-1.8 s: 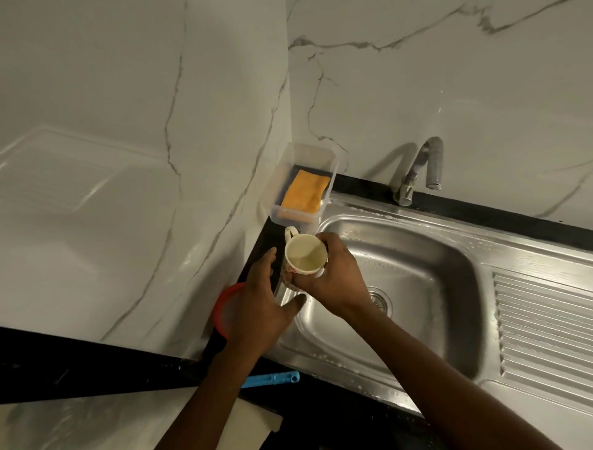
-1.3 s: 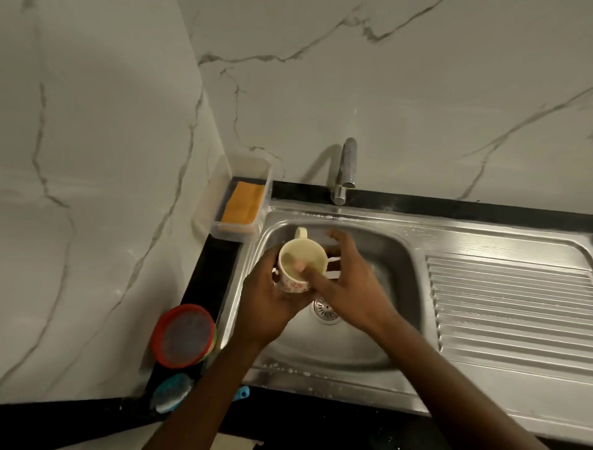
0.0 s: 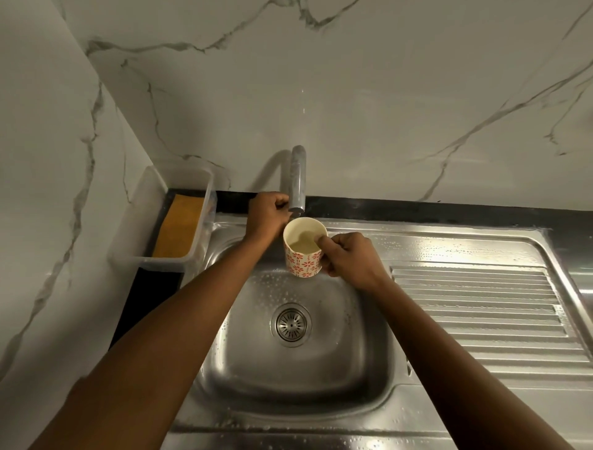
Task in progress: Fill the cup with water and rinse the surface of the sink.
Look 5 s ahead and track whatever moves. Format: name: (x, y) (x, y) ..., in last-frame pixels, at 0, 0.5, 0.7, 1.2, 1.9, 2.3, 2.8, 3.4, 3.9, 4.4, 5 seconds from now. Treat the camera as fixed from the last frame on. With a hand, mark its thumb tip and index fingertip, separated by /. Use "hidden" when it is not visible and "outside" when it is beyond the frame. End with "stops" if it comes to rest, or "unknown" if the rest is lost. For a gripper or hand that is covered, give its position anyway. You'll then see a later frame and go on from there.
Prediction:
cream mug with red flower pattern: (304, 247) (301, 243) (303, 240) (304, 241) (301, 237) (300, 245) (297, 249) (299, 250) (298, 252) (303, 259) (322, 275)
left hand: (299, 212)/(291, 215) (272, 211)/(274, 220) (266, 208)/(264, 222) (256, 224)/(259, 226) (258, 226)/(259, 222) (260, 226)/(261, 223) (258, 229)/(259, 225) (260, 231)/(263, 228) (262, 225)/(267, 212) (273, 222)/(271, 208) (282, 229)/(298, 202)
right hand: (320, 235)/(319, 257) (318, 231)/(315, 254) (319, 229)/(317, 254) (322, 229)/(319, 252) (318, 225)/(313, 246) (319, 233)/(314, 254) (317, 236)/(310, 253) (318, 239)/(312, 258) (318, 243)/(311, 264) (321, 252)/(315, 276) (342, 269)/(336, 295)

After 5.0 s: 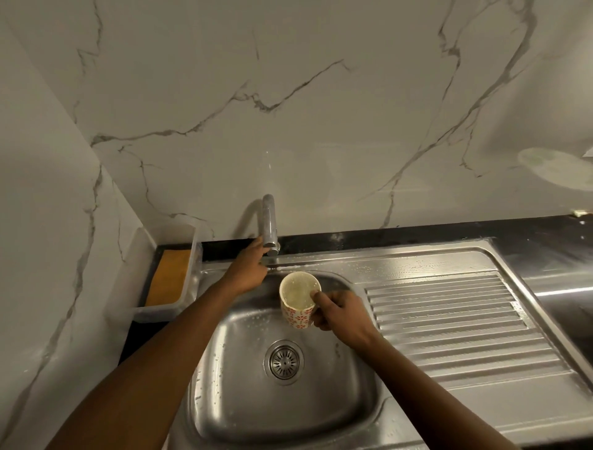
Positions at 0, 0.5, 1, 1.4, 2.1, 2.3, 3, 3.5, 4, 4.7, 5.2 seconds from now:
cream mug with red flower pattern: (299, 299) (318, 309) (365, 329) (465, 356) outside outside outside outside outside outside outside
left hand: (262, 266)/(274, 241) (247, 287)/(259, 251) (293, 318)/(298, 313) (404, 354)/(411, 348) (536, 406)/(537, 389) (577, 424)/(563, 393) outside/(571, 399) outside outside/(564, 387) outside/(567, 369) (573, 380)/(530, 341)
right hand: (315, 291)/(314, 315) (334, 301)/(329, 327) (383, 321)/(380, 350) (487, 348)/(487, 379) outside outside outside outside outside outside outside

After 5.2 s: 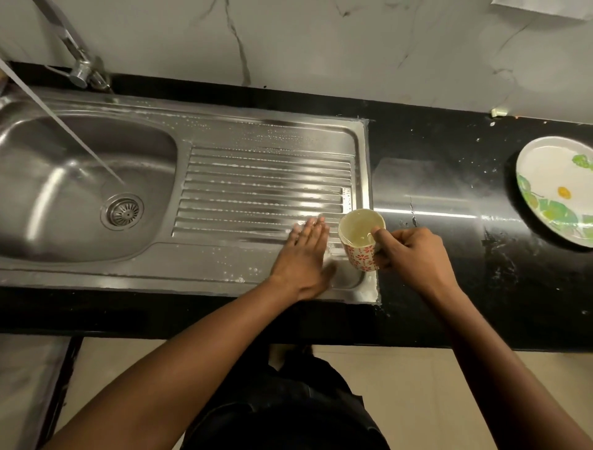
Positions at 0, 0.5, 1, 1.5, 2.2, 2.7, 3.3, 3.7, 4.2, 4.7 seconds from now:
cream mug with red flower pattern: (362, 238) (353, 215) (356, 204) (355, 185) (350, 145) (345, 133) (363, 110) (361, 105) (352, 110) (355, 108)
left hand: (339, 260)/(328, 224) (337, 241)/(334, 213) (342, 236)/(347, 209) (340, 207)/(341, 182) (337, 186)/(329, 161) (347, 172)/(337, 153) (363, 151)/(351, 132) (357, 147)/(340, 127) (349, 142)/(330, 125) (328, 140)/(306, 120)
right hand: (376, 227)/(376, 253) (367, 204)/(364, 227) (368, 190)/(368, 215) (363, 169)/(367, 196) (359, 129)/(362, 151) (354, 120)/(359, 136) (374, 98)/(378, 116) (370, 94)/(374, 109) (356, 97)/(364, 112) (362, 95)/(367, 110)

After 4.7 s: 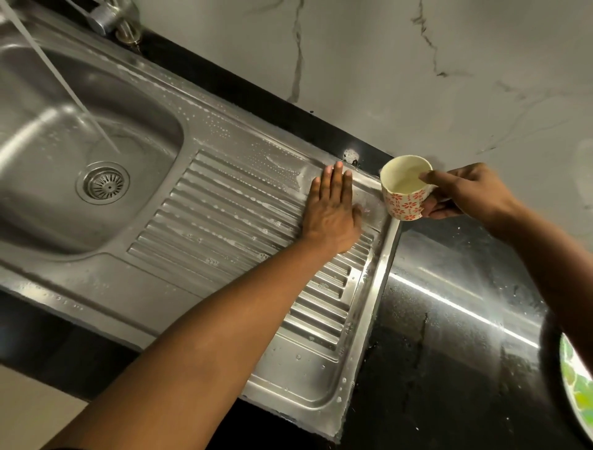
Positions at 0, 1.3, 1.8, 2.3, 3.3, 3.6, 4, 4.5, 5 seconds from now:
cream mug with red flower pattern: (406, 186) (412, 192) (414, 209) (408, 224) (344, 295) (338, 300) (328, 278) (340, 244) (346, 218)
left hand: (359, 203)/(343, 170) (389, 233)/(386, 205) (383, 251)/(385, 221) (385, 278)/(377, 240) (300, 305)/(290, 262) (283, 291)/(274, 247) (283, 281)/(280, 239) (322, 274)/(320, 234) (313, 235)/(303, 200)
right hand: (421, 176)/(420, 195) (425, 178)/(429, 201) (426, 200)/(433, 220) (423, 218)/(432, 237) (352, 281)/(364, 309) (349, 285)/(365, 328) (332, 256)/(344, 292) (350, 223)/(359, 257) (356, 200)/(361, 229)

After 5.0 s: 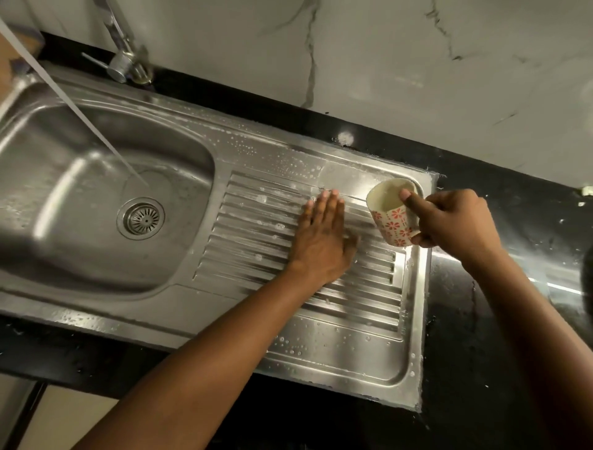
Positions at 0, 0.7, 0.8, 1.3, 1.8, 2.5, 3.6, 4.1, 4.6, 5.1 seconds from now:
cream mug with red flower pattern: (394, 212) (370, 183) (368, 180) (373, 178) (340, 163) (352, 151) (285, 125) (269, 126) (258, 132) (341, 249)
left hand: (358, 231)/(338, 199) (315, 194)/(289, 166) (321, 200)/(295, 172) (311, 187)/(291, 156) (310, 194)/(295, 164) (325, 177)/(310, 147) (274, 163)/(255, 132) (260, 160)/(246, 127) (238, 177)/(224, 147) (313, 267)/(308, 226)
right hand: (402, 194)/(409, 219) (378, 171)/(383, 190) (379, 168)/(381, 186) (380, 164)/(384, 174) (360, 148)/(354, 164) (355, 135)/(363, 146) (293, 105)/(299, 123) (264, 104)/(280, 112) (275, 113)/(273, 130) (350, 243)/(368, 272)

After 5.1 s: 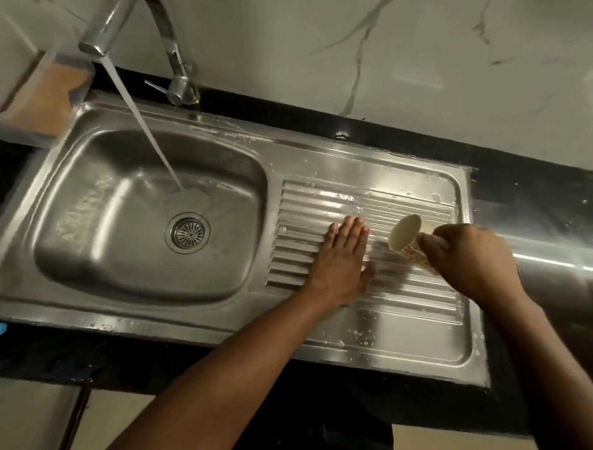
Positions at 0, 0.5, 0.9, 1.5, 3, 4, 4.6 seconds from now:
cream mug with red flower pattern: (413, 242) (400, 243) (447, 266) (406, 248) (482, 294) (458, 279) (468, 294)
left hand: (374, 262)/(362, 225) (333, 249)/(303, 217) (388, 275)/(375, 237) (340, 240)/(310, 208) (431, 293)/(427, 256) (356, 295)/(339, 259) (311, 270)/(284, 240)
right hand: (421, 235)/(443, 260) (415, 234)/(418, 260) (455, 255)/(466, 279) (424, 238)/(420, 257) (492, 279)/(500, 302) (459, 273)/(481, 290) (475, 278)/(486, 300)

